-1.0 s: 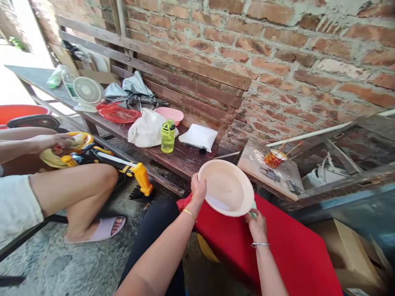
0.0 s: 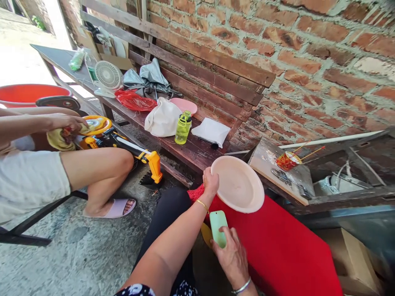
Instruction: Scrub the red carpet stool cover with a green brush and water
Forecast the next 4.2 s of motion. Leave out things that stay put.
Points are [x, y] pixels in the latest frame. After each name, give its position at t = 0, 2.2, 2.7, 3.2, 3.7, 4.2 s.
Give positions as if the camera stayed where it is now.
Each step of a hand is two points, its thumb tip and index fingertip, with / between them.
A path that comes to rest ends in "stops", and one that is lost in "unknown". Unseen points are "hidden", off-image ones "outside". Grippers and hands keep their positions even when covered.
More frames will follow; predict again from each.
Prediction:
light green scrub brush: [218, 228] [271, 251] [266, 237] [266, 234] [300, 294] outside
right hand: [216, 239]/[219, 234] [264, 255]/[269, 256] [259, 240]/[263, 241] [260, 239]/[264, 238] outside outside

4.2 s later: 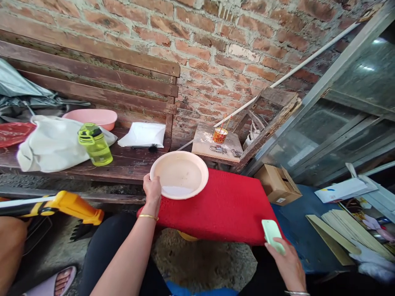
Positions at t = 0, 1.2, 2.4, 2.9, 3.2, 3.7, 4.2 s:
light green scrub brush: [273, 236] [277, 229] [216, 213] [253, 218] [244, 213] [227, 198] [262, 205]
right hand: [270, 242]/[273, 240] [272, 230]/[276, 231] [214, 224]/[218, 215] [250, 223]/[255, 221] [242, 218]/[246, 214] [225, 204]/[228, 200] [258, 208]/[262, 207]

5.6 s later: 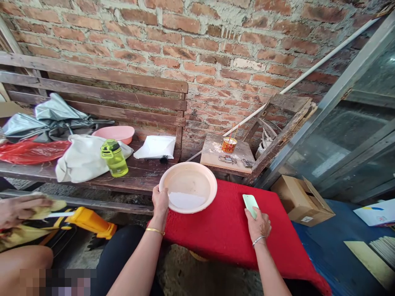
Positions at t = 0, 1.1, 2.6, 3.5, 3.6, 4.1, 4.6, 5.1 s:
light green scrub brush: [251, 206] [254, 206] [251, 205] [234, 208] [241, 205] [263, 213] stops
right hand: [248, 209]/[253, 207] [249, 209]/[255, 207] [247, 208]/[253, 208] [234, 215]/[237, 211] [239, 210]/[243, 208] [261, 217]/[266, 217] [261, 219]/[267, 220] [260, 220]/[265, 219]

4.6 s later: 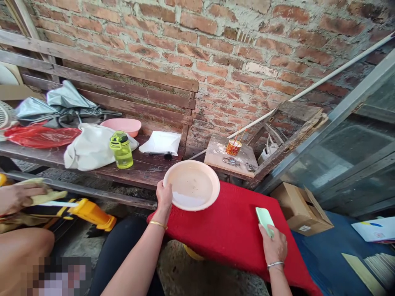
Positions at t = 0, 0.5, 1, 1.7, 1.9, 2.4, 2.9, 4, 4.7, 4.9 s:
light green scrub brush: [265, 220] [264, 220] [261, 220] [250, 218] [272, 224] [268, 221] [264, 221] [268, 220] [246, 220] [247, 219]
right hand: [261, 224]/[266, 225] [259, 224]/[264, 224] [257, 224]/[261, 223] [250, 227]/[253, 223] [266, 224]/[270, 226] [263, 224]/[268, 225] [260, 224]/[263, 225] [263, 223]/[268, 224] [248, 231]/[251, 225] [247, 229]/[251, 224]

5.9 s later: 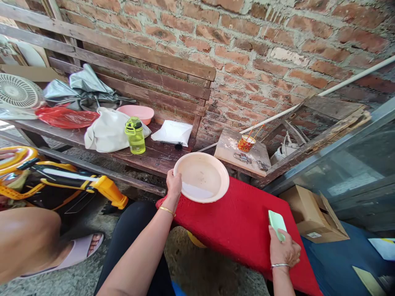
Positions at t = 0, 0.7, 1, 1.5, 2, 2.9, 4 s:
light green scrub brush: [277, 224] [282, 231] [269, 230] [296, 256] [290, 257] [227, 227] [229, 205]
right hand: [272, 224]/[278, 229] [276, 233]/[284, 237] [264, 237]/[272, 235] [290, 256]/[296, 259] [285, 260]/[291, 260] [229, 239]/[232, 232] [228, 213]/[231, 210]

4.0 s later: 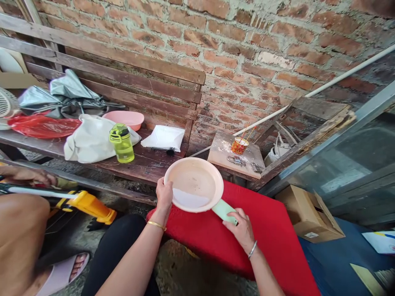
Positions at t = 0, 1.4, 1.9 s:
light green scrub brush: [225, 211] [314, 257] [311, 253]
right hand: [224, 220]/[227, 217] [313, 256]/[312, 261] [309, 255]/[313, 260]

